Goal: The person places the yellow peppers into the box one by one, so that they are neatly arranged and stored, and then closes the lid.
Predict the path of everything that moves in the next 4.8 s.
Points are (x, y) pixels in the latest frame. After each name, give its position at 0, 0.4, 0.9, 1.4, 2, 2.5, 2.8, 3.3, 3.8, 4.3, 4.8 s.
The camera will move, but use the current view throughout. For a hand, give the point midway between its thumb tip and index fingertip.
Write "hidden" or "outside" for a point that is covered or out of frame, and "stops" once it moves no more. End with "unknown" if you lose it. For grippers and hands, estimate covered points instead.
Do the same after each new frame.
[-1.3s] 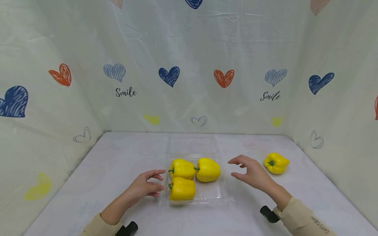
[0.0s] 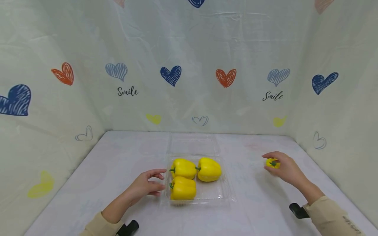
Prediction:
yellow bell pepper: (274, 164) (274, 164) (277, 164) (277, 167) (263, 170) (256, 169) (251, 169) (239, 170) (225, 176) (216, 180) (213, 186)
right hand: (264, 164) (273, 164) (279, 166) (276, 168) (262, 171) (256, 170) (250, 171) (237, 173) (222, 178) (214, 183) (211, 189)

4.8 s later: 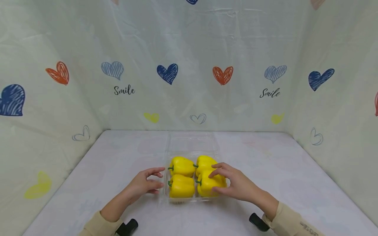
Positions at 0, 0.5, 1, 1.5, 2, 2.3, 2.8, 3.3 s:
left hand: (162, 178) (162, 178) (162, 168) (162, 159) (164, 153) (164, 151) (164, 156) (161, 165)
right hand: (209, 186) (211, 187) (218, 165) (220, 157) (215, 154) (218, 149) (221, 155) (228, 170)

